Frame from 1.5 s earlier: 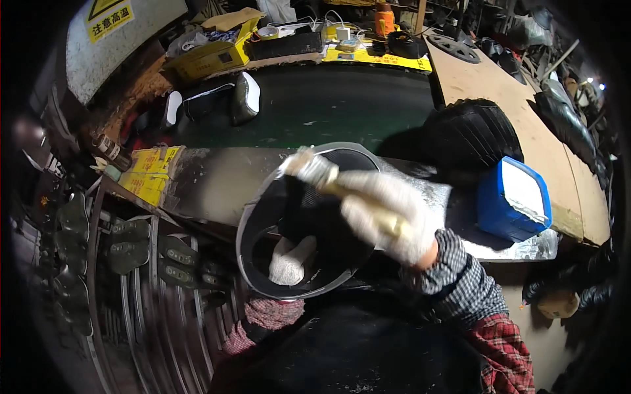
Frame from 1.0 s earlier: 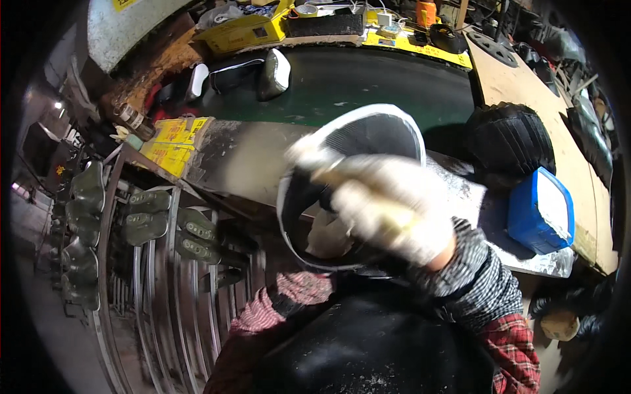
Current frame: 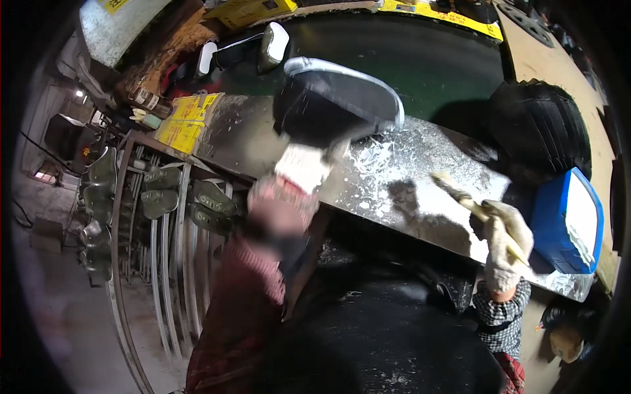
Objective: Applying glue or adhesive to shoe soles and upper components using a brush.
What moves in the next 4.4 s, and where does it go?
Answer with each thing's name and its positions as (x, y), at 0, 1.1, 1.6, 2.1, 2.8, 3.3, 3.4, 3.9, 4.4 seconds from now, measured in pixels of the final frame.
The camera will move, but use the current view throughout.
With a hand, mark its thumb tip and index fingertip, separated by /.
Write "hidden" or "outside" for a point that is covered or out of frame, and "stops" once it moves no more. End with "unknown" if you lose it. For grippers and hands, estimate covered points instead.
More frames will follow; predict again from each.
wooden-handled glue brush: (475, 209) (438, 176) (458, 201) hidden (458, 238) (434, 166) (397, 137) (324, 300) (393, 248)
black shoe upper: (335, 103) (263, 66) stops
green shoe last with white insole: hidden hidden (255, 273) (313, 217) (325, 219) (341, 220) (348, 216) (347, 206) (338, 218)
left hand: (336, 147)/(329, 136) (262, 265)/(253, 260) (252, 277)/(267, 269) (295, 268)/(316, 229) (289, 228)/(332, 238) (312, 229)/(343, 232) (312, 226)/(349, 230) (313, 219)/(349, 223) (301, 222)/(339, 230)
right hand: (491, 218)/(484, 205) (452, 192)/(482, 166) (481, 212)/(482, 204) unknown

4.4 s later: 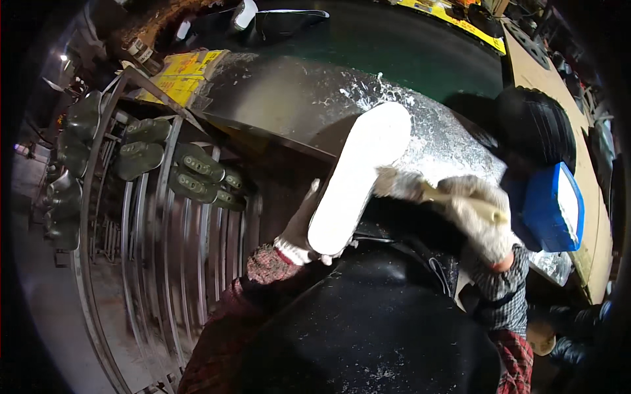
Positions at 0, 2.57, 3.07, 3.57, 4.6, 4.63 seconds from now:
wooden-handled glue brush: (434, 195) (457, 101) (335, 163) (464, 218) (472, 172) (469, 169)
black shoe upper: hidden (343, 147) (370, 125) (356, 139) (324, 17) (324, 17)
green shoe last with white insole: (357, 177) (294, 20) stops
left hand: (314, 181)/(353, 192) (335, 164)/(337, 163) (348, 159)/(358, 153) (354, 138)/(356, 152) (275, 205)/(293, 204) (267, 213)/(282, 214)
right hand: (454, 206)/(441, 188) (475, 123)/(465, 108) (341, 180)/(336, 140) (492, 207)/(486, 199) (495, 177)/(486, 169) (494, 174)/(485, 167)

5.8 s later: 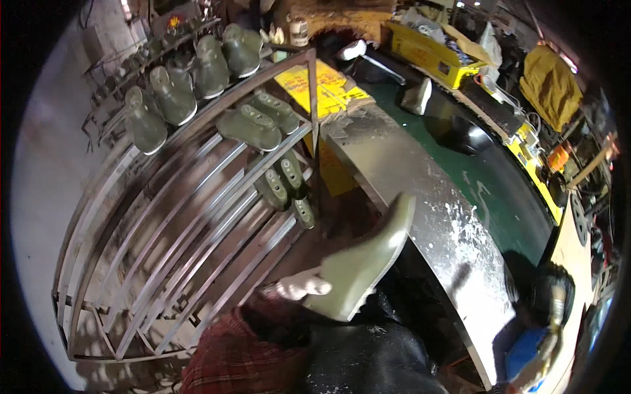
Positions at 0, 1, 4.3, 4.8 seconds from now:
wooden-handled glue brush: (556, 315) (529, 357) hidden hidden
black shoe upper: hidden hidden (423, 216) (422, 154)
green shoe last with white insole: (363, 261) (412, 256) (417, 96) (417, 96)
left hand: (330, 287)/(368, 281) (400, 251)/(418, 290) (448, 230)/(469, 211) (402, 222)/(413, 211)
right hand: (548, 341)/(556, 330) (535, 365)/(536, 357) unknown

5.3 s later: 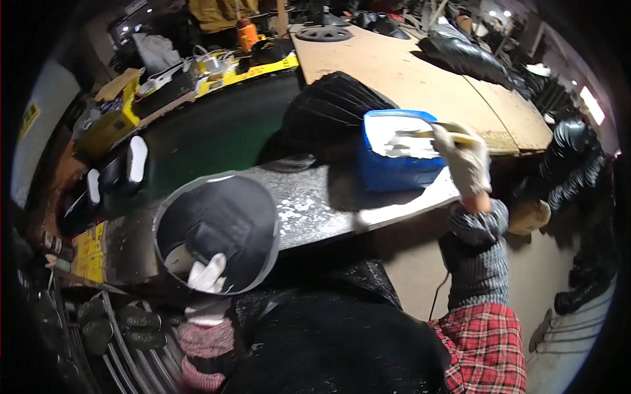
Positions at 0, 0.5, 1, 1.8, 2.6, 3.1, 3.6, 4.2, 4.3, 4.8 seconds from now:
wooden-handled glue brush: (429, 136) (227, 207) (162, 225) (289, 163) (306, 185) (240, 190) (268, 187) (453, 132) (444, 129) (306, 219)
black shoe upper: (217, 234) (233, 244) (216, 234) (195, 236) (147, 148) stops
green shoe last with white insole: hidden hidden hidden hidden (155, 312) (205, 307) (208, 325) (227, 228) (236, 231) (227, 262)
left hand: (216, 255)/(225, 256) (233, 251)/(237, 236) (212, 234)/(215, 226) (187, 240)/(197, 231) (216, 294)/(228, 291) (197, 306)/(195, 311) (213, 333)/(218, 326) (207, 263)/(244, 239) (215, 251)/(252, 235) (197, 287)/(245, 281)
right hand: (436, 134)/(437, 133) (252, 209)/(243, 188) (176, 230)/(168, 213) (301, 166)/(294, 158) (324, 187)/(321, 175) (239, 195)/(244, 176) (269, 182)/(274, 171) (469, 127)/(464, 123) (452, 125)/(449, 127) (325, 218)/(322, 202)

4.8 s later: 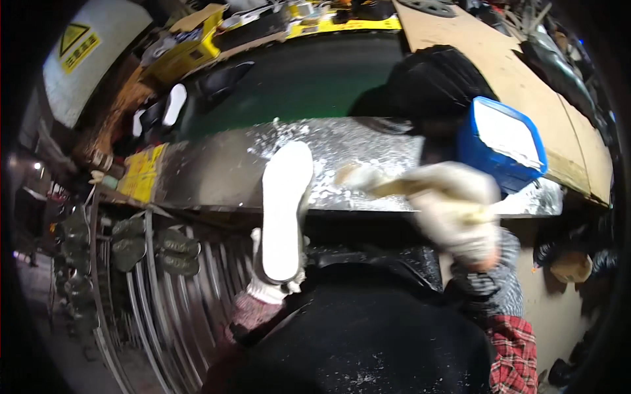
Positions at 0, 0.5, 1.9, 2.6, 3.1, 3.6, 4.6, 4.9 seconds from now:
wooden-handled glue brush: (399, 187) (325, 160) (324, 178) (553, 171) (531, 172) (351, 129) (360, 221) (387, 166)
black shoe upper: hidden hidden hidden (375, 127) (256, 220) (266, 192) (283, 169) (272, 169)
green shoe last with white insole: (284, 212) (302, 216) (240, 182) (216, 89) stops
left hand: (250, 231)/(303, 236) (260, 226)/(300, 227) (212, 187)/(251, 192) (356, 81)/(365, 82) (242, 240)/(274, 235) (262, 208)/(264, 197) (270, 175)/(276, 196) (268, 175)/(276, 174)
right hand: (421, 191)/(419, 174) (329, 155)/(327, 152) (345, 207)/(325, 184) (550, 189)/(556, 172) (537, 177)/(540, 177) (355, 126)/(349, 123) (394, 204)/(391, 203) (406, 165)/(403, 156)

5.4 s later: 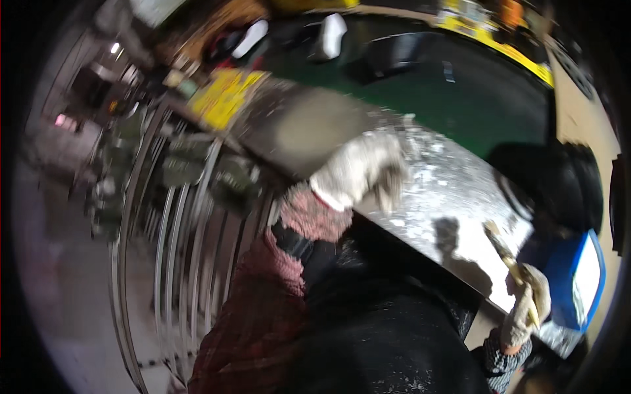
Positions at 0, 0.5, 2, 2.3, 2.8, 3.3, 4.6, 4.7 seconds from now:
wooden-handled glue brush: (513, 266) (499, 221) (586, 317) (433, 207) (440, 181) (383, 303) (564, 324) (570, 340)
green shoe last with white insole: (234, 179) (233, 178) (361, 241) (375, 229) (369, 231) (348, 254) (517, 81) (517, 81)
left hand: (388, 156)/(405, 152) (245, 187)/(233, 188) (312, 227)/(360, 262) (326, 221)/(372, 241) (330, 225)/(372, 245) (337, 228)/(367, 229) (430, 97)/(432, 130) (516, 126)/(521, 168)
right hand: (524, 280)/(523, 266) (520, 231)/(518, 219) unknown

